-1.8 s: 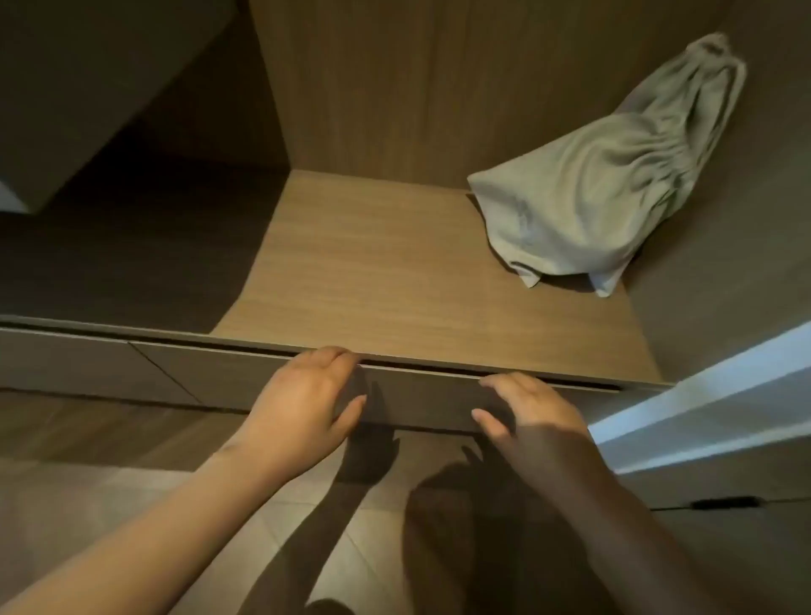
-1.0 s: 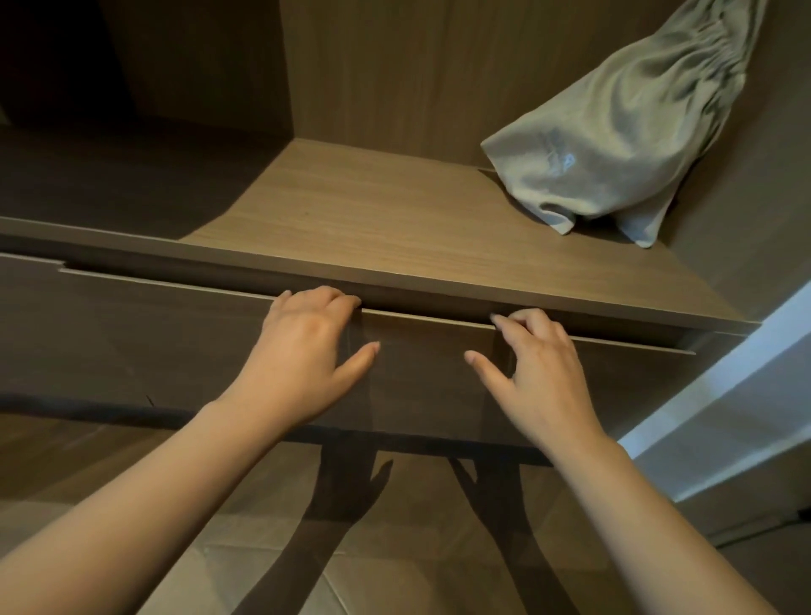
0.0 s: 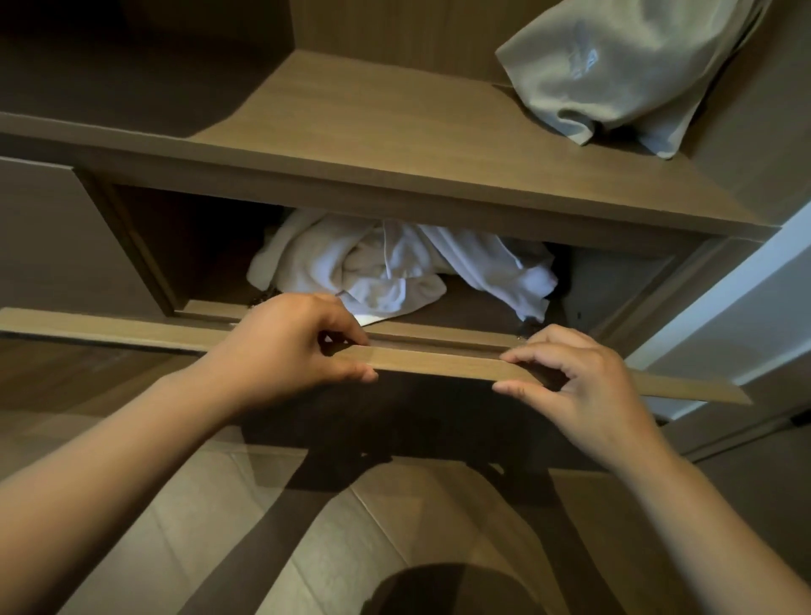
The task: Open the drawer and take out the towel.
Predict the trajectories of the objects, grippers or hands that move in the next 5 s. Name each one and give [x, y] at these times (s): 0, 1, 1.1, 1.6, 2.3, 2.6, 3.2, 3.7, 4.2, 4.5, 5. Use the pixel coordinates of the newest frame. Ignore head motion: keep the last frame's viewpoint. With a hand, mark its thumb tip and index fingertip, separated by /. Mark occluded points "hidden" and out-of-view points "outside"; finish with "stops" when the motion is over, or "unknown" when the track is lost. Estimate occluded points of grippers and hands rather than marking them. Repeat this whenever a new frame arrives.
wooden drop-down drawer front: [387, 374] [388, 419] [386, 421] [378, 417] [381, 411] stops
white towel: [393, 264] [393, 264] [393, 264] [393, 264] [393, 264] [393, 264] [393, 264] [392, 262] [395, 283] [396, 297] [392, 306]
left hand: [378, 376]/[378, 343] [380, 523]/[418, 431] [378, 525]/[417, 440] [356, 485]/[375, 402] [367, 452]/[371, 391] [369, 353]/[351, 319] [335, 314]/[292, 294] [334, 315]/[310, 287] [357, 324]/[302, 266] [371, 336]/[315, 295] [378, 338]/[316, 291]
right hand: [501, 383]/[494, 359] [462, 533]/[465, 491] [458, 527]/[459, 494] [455, 484]/[461, 418] [459, 470]/[463, 412] [431, 359]/[439, 321] [358, 309]/[397, 253] [398, 289]/[405, 279] [408, 340]/[412, 323] [408, 367]/[413, 350] [476, 309]/[525, 280]

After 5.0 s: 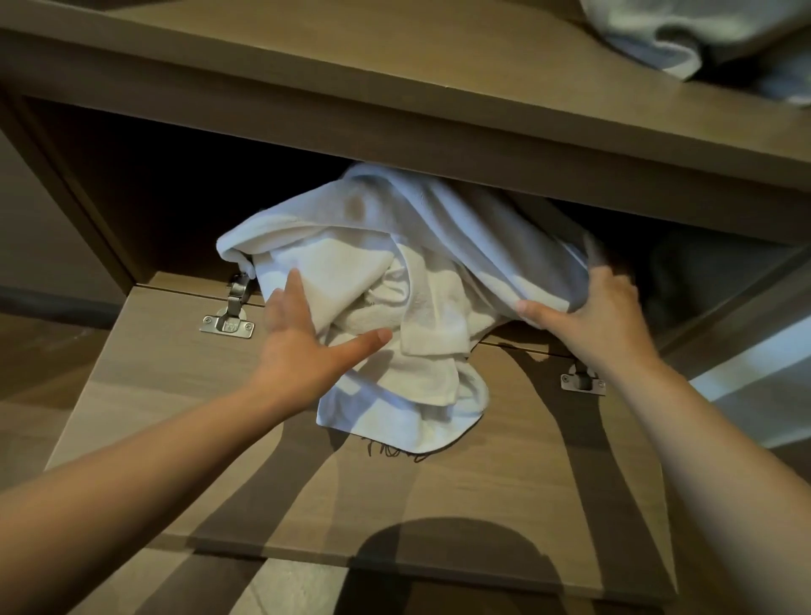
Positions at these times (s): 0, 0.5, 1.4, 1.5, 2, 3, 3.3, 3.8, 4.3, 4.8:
white towel: [405, 292] [408, 289] [421, 323] [423, 323] [410, 320] [403, 329] [400, 326] [397, 330] [372, 339] [343, 340]
left hand: [384, 334]/[308, 266] [390, 333]/[316, 276] [371, 313]/[313, 281] [373, 315]/[307, 275] [370, 299]/[335, 272] [377, 315]/[299, 272] [374, 311]/[308, 270] [370, 311]/[310, 283] [358, 354]/[280, 315] [361, 423]/[222, 378]
right hand: [515, 301]/[578, 268] [501, 296]/[540, 268] [490, 287]/[527, 239] [475, 273]/[519, 271] [412, 319]/[466, 270] [444, 287]/[461, 301] [433, 285]/[462, 298] [422, 295]/[454, 262] [399, 317]/[456, 274] [393, 340]/[466, 292]

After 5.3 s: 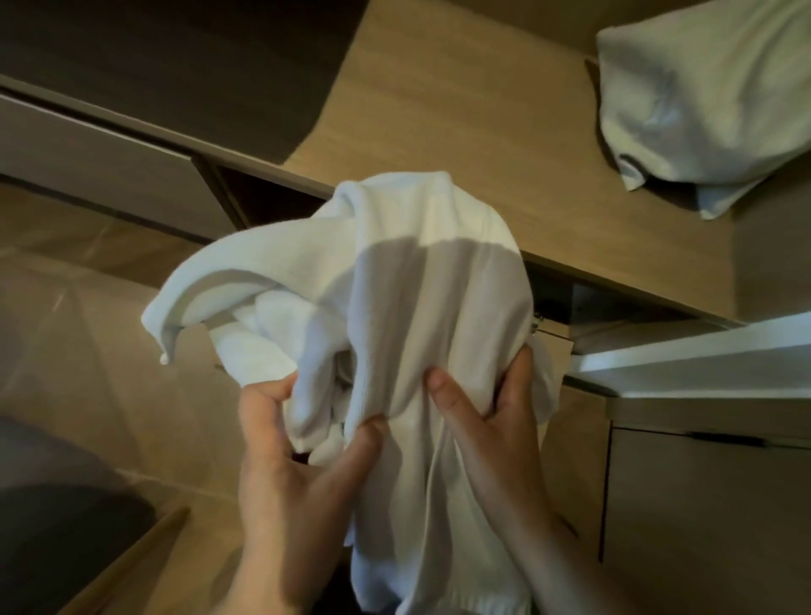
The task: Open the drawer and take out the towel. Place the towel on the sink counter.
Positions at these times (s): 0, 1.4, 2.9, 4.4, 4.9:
white towel: [387, 349] hidden hidden outside outside

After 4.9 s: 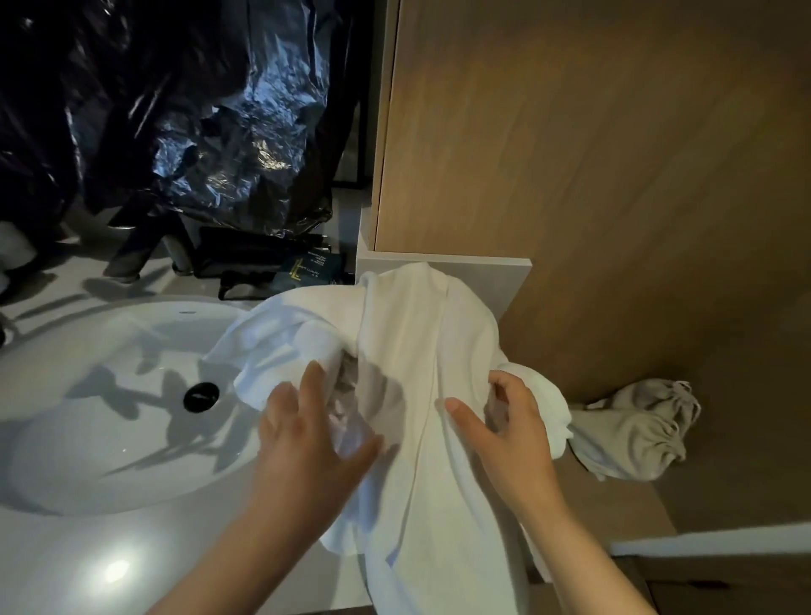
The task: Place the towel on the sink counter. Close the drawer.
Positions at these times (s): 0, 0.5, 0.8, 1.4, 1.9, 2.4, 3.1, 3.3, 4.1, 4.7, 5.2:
left hand: [382, 435]/[319, 359] [566, 490]/[568, 428] [760, 581]/[752, 509] outside outside outside outside outside outside outside outside/[544, 606]
right hand: [451, 403]/[480, 372] [618, 475]/[640, 452] outside outside outside outside outside outside outside outside [613, 608]/[607, 581]

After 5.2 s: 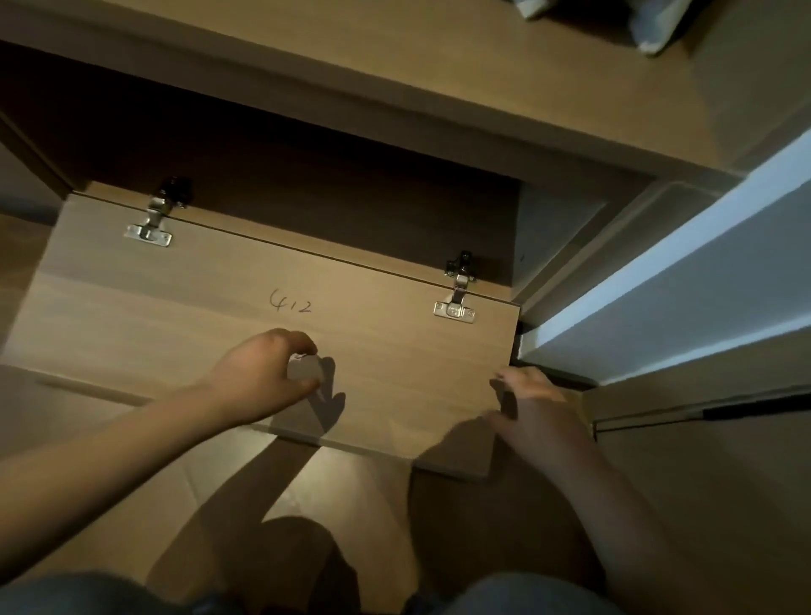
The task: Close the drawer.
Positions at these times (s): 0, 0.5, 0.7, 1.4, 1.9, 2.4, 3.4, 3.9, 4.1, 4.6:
wooden drop-down drawer front: [281, 327] [281, 327] [280, 331] [276, 338] [269, 347] [266, 351] [281, 325] [288, 248] [295, 226] [312, 200]
left hand: [320, 373]/[316, 346] [333, 448]/[326, 434] [321, 461]/[315, 449] [317, 466]/[310, 452] [293, 506]/[297, 445] [311, 461]/[335, 384] [326, 332]/[326, 287] [355, 205]/[341, 123] [374, 176]/[373, 52] [377, 149]/[367, 51]
right hand: [480, 406]/[492, 364] [470, 441]/[495, 390] [462, 443]/[499, 393] [436, 496]/[496, 396] [453, 489]/[485, 405] [458, 488]/[462, 420] [534, 388]/[535, 349] [565, 267]/[631, 177] [569, 230]/[639, 134] [566, 193]/[631, 130]

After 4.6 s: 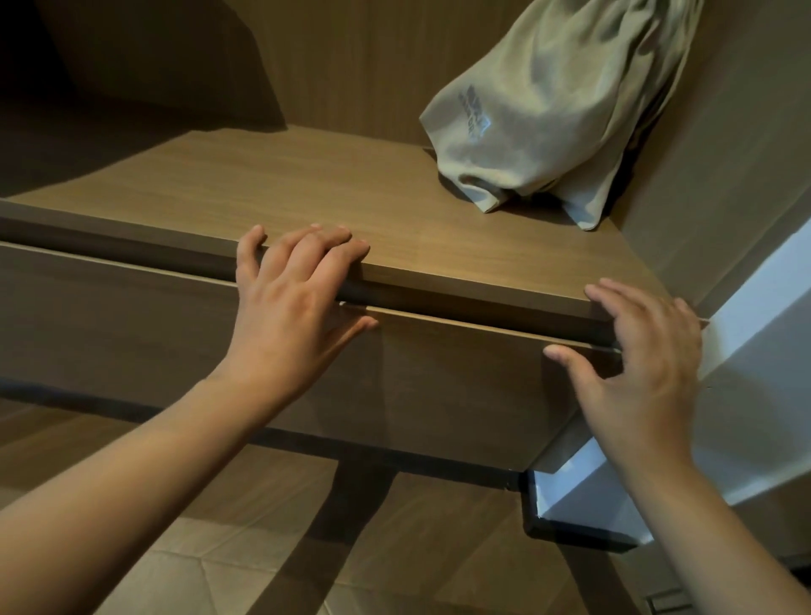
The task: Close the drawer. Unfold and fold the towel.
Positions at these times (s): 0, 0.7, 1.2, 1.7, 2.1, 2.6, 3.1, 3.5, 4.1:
wooden drop-down drawer front: [310, 374] [330, 342] outside outside outside outside outside outside hidden
left hand: [371, 317]/[360, 244] [366, 309]/[353, 246] [366, 336]/[358, 255] unknown
right hand: [550, 342]/[592, 288] [554, 333]/[600, 292] [561, 363]/[582, 311] unknown

